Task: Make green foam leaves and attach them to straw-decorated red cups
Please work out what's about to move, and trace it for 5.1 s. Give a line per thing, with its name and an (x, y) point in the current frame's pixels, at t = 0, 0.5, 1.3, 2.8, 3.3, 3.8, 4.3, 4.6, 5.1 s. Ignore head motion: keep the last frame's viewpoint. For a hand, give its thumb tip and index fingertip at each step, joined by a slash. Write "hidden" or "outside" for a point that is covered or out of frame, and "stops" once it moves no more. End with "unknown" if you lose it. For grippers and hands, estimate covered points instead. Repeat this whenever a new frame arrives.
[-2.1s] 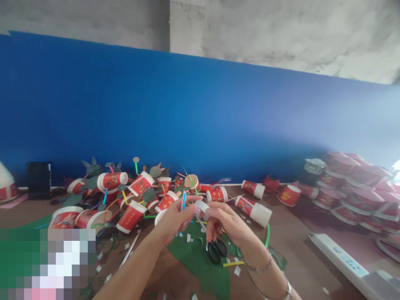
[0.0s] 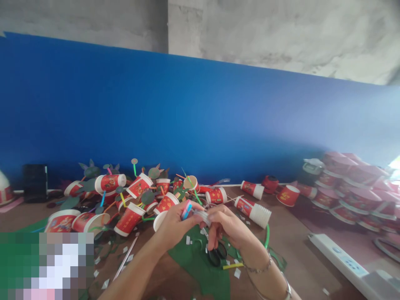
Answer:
bunch of blue and pink straws: (186, 212) (185, 211) (186, 212) (186, 211) (187, 213) (184, 211) (178, 205) (180, 205) (181, 206)
small roll of clear tape: (203, 218) (204, 219) (204, 217) (203, 218) (204, 218) (196, 202) (199, 203) (197, 206) (196, 212)
left hand: (203, 217)/(204, 213) (203, 216)/(202, 211) (202, 215)/(202, 211) (203, 216)/(203, 213) (203, 216)/(203, 214) (199, 202)/(192, 207) (195, 202)/(189, 198) (194, 204)/(192, 207) (191, 201)/(189, 209)
right hand: (209, 219)/(204, 230) (207, 216)/(204, 229) (207, 216)/(205, 228) (204, 219)/(203, 229) (206, 218)/(204, 227) (204, 210)/(203, 209) (203, 211)/(200, 209) (203, 215)/(198, 216) (202, 214)/(198, 202)

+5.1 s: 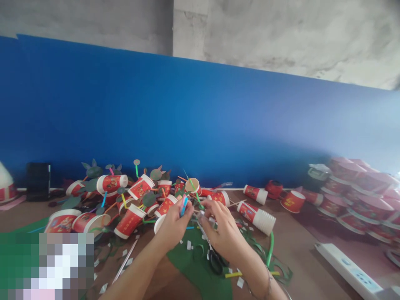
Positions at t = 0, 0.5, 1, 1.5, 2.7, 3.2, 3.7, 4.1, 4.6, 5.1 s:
bunch of blue and pink straws: (183, 209) (181, 205) (182, 206) (187, 210) (195, 209) (197, 213) (191, 221) (189, 227) (197, 214) (200, 216)
left hand: (193, 205)/(191, 213) (194, 207)/(192, 206) (195, 208)/(193, 210) (195, 207)/(194, 213) (199, 210)/(202, 219) (203, 210)/(203, 214) (199, 207)/(198, 212) (202, 215)/(198, 222) (200, 216)/(200, 226) (200, 220)/(201, 226)
right hand: (204, 219)/(200, 206) (206, 216)/(201, 200) (207, 218)/(198, 206) (206, 219)/(198, 206) (210, 212)/(208, 217) (211, 211)/(210, 216) (211, 210)/(210, 216) (207, 211)/(208, 218) (205, 213)/(207, 222) (205, 215)/(206, 223)

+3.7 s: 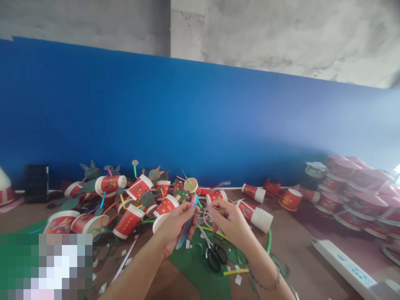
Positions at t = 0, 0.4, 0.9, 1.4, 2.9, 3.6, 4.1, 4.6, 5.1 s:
bunch of blue and pink straws: (189, 220) (187, 226) (195, 213) (198, 215) (197, 212) (197, 208) (200, 209) (195, 214) (194, 217)
small roll of clear tape: hidden hidden hidden hidden (204, 220) (202, 217) (200, 220) (198, 229) (197, 230)
black-handled scissors: (213, 251) (213, 251) (213, 251) (213, 251) (213, 251) (213, 251) (213, 251) (212, 253) (218, 236)
left hand: (197, 206)/(196, 211) (200, 214)/(196, 221) (198, 215)/(198, 225) (198, 219)/(199, 225) (195, 207)/(195, 205) (196, 207)/(198, 207) (199, 208)/(199, 214) (193, 216)/(192, 217) (191, 217)/(194, 218)
right hand: (209, 209)/(208, 215) (205, 210)/(205, 217) (203, 212)/(205, 221) (203, 214)/(204, 222) (202, 223)/(197, 211) (200, 220)/(196, 212) (203, 215)/(198, 204) (221, 259)/(210, 244) (230, 249)/(217, 237)

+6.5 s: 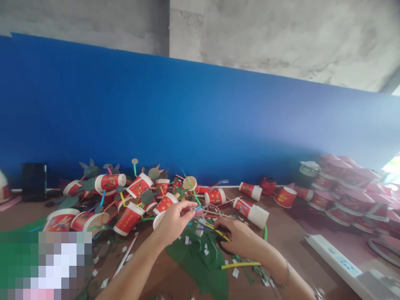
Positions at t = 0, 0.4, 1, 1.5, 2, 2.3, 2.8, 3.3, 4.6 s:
bunch of blue and pink straws: (196, 211) (191, 228) (187, 223) (190, 204) (193, 205) (185, 231) (186, 237) (182, 230) (181, 232)
small roll of clear tape: (199, 231) (186, 237) stops
black-handled scissors: (219, 234) (211, 244) (210, 241) (204, 248) stops
left hand: (196, 211)/(198, 208) (197, 209)/(196, 209) (197, 208)/(197, 206) (196, 205)/(191, 195) (195, 210)/(194, 211) (190, 222)/(192, 211) (180, 227)/(177, 223) (180, 230)/(181, 220) (182, 235)/(188, 238)
right hand: (227, 242)/(216, 231) (215, 254)/(208, 238) (212, 244)/(209, 228) (202, 215)/(202, 223) (198, 196)/(199, 203) (191, 204)/(191, 212) (187, 206)/(191, 216) (189, 202)/(189, 211) (187, 203)/(187, 213)

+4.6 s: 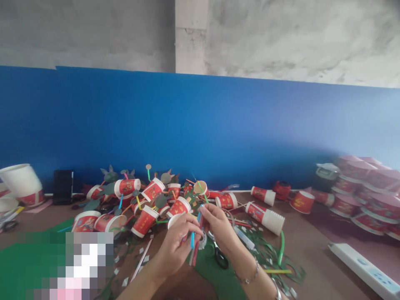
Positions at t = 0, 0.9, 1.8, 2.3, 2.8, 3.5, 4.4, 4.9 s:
bunch of blue and pink straws: (196, 233) (192, 225) (194, 233) (192, 228) (193, 246) (199, 209) (194, 220) (194, 224)
red paper cup with white inside: (175, 223) (175, 223) (175, 223) (175, 223) (175, 223) (185, 226) (190, 229) (195, 231)
left hand: (197, 235)/(203, 238) (193, 217)/(189, 228) (199, 232)/(196, 241) (189, 221)/(193, 215) (194, 248)/(191, 213) (186, 234)/(181, 200) (195, 239)/(184, 199) (203, 248)/(195, 214)
right hand: (200, 206)/(200, 215) (190, 223)/(188, 213) (192, 223)/(194, 231) (196, 216)/(197, 224) (195, 236)/(196, 244) (201, 210)/(197, 209) (195, 221)/(189, 220) (200, 229)/(192, 225)

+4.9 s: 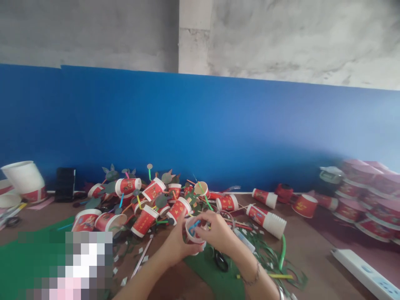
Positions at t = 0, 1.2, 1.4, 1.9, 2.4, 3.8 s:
red paper cup with white inside: (194, 232) (199, 243) (199, 244) (200, 243) (199, 244) hidden
left hand: (202, 250)/(195, 215) (203, 257)/(203, 227) (203, 259)/(204, 227) (203, 257)/(207, 238) (205, 258)/(206, 235) unknown

